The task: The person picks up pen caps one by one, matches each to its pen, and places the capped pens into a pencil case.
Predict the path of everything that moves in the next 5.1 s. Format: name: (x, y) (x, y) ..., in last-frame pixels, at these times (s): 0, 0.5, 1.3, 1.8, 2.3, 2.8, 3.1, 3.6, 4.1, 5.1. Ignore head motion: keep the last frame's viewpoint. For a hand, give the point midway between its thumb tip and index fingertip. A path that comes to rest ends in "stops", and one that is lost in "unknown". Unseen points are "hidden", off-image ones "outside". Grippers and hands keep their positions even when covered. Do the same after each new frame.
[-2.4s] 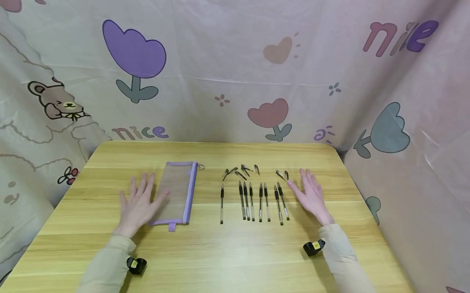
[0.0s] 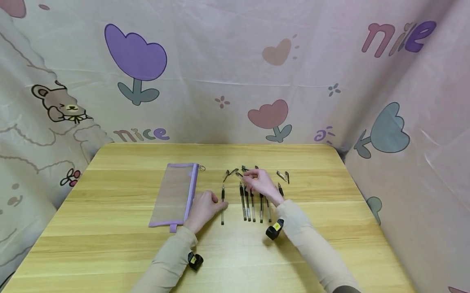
right hand: (238, 177) (226, 175) (222, 174) (220, 174) (219, 175) (217, 179) (216, 175) (218, 173) (221, 176) (220, 179)

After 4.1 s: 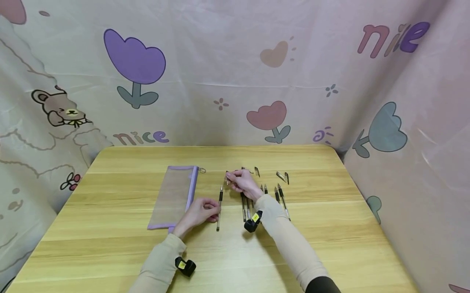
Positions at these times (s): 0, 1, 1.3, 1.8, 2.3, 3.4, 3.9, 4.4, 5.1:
clear pen cap with black clip: (225, 177) (225, 179) (225, 180) (224, 181) (223, 183) (223, 184) stops
right hand: (221, 177) (220, 181) (219, 182) (219, 183) (218, 184) (217, 187) (216, 187) stops

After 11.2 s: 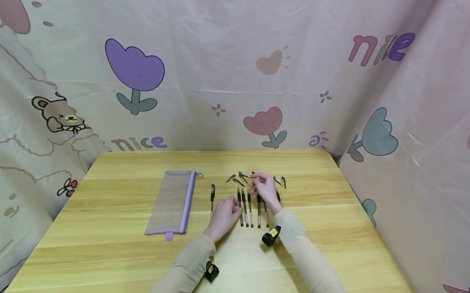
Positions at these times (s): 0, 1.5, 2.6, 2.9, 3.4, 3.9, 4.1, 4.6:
black gel pen: (240, 208) (225, 210) (222, 211) stops
left hand: (236, 209) (218, 221) stops
right hand: (247, 178) (237, 178) (226, 178) (225, 178) (224, 181) (224, 184) stops

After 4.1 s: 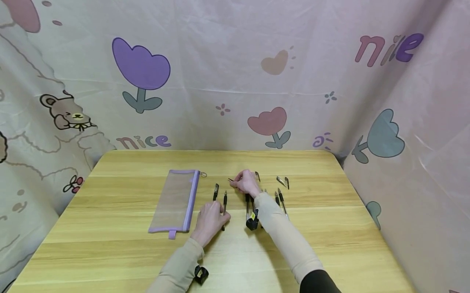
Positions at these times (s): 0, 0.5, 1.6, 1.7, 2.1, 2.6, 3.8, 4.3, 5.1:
clear pen cap with black clip: (232, 180) (233, 181) (235, 185) (235, 185) (233, 185) (232, 185) (231, 185) (229, 187) (225, 187)

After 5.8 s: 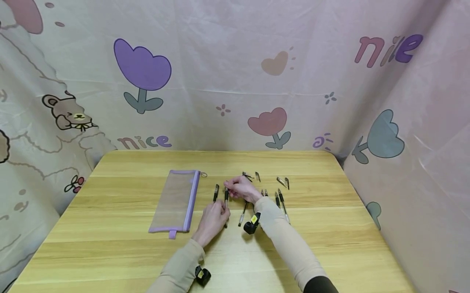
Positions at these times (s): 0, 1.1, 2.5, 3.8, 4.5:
left hand: (221, 213) (222, 212) (226, 209) (223, 230) (222, 230)

